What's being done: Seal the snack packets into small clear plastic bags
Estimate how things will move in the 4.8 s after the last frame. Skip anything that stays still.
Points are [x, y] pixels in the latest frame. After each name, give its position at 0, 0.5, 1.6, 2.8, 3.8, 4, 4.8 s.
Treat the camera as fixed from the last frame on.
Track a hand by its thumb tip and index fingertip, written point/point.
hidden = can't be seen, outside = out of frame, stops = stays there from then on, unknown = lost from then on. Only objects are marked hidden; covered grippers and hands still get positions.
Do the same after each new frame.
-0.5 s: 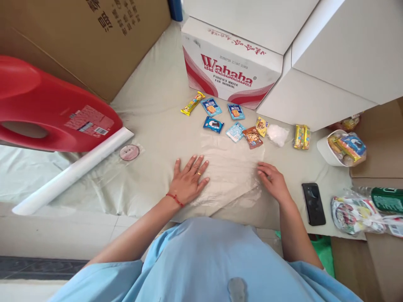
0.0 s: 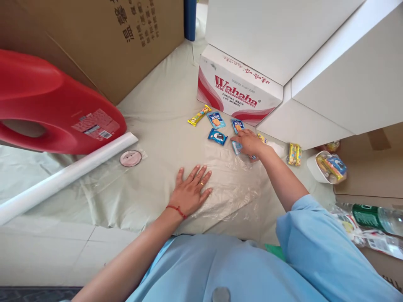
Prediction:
clear plastic wrap sheet: [228, 186] [228, 186] [228, 186] [228, 186] [225, 185] [225, 185] [223, 170]
light blue and white snack packet: [237, 146] [240, 126] hidden [227, 179] [230, 181] [230, 181] [234, 179]
left hand: [210, 189]/[212, 173] [210, 188]/[212, 173] [209, 188]/[212, 173] [209, 187]/[209, 171] [189, 210]/[207, 193] [195, 206]/[204, 199] [222, 189]/[232, 180]
right hand: [240, 148]/[231, 142] [239, 123]/[241, 124] unknown

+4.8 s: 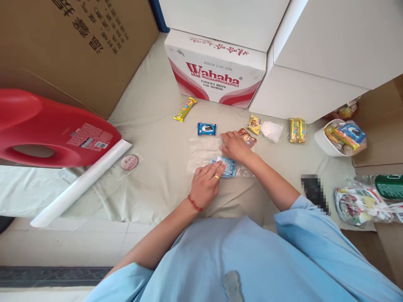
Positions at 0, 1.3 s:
clear plastic wrap sheet: [217, 159] [215, 168]
light blue and white snack packet: [227, 167] [214, 166]
left hand: [215, 178]/[225, 168] [203, 162]/[198, 161]
right hand: [223, 146]/[221, 138] [218, 179]/[209, 174]

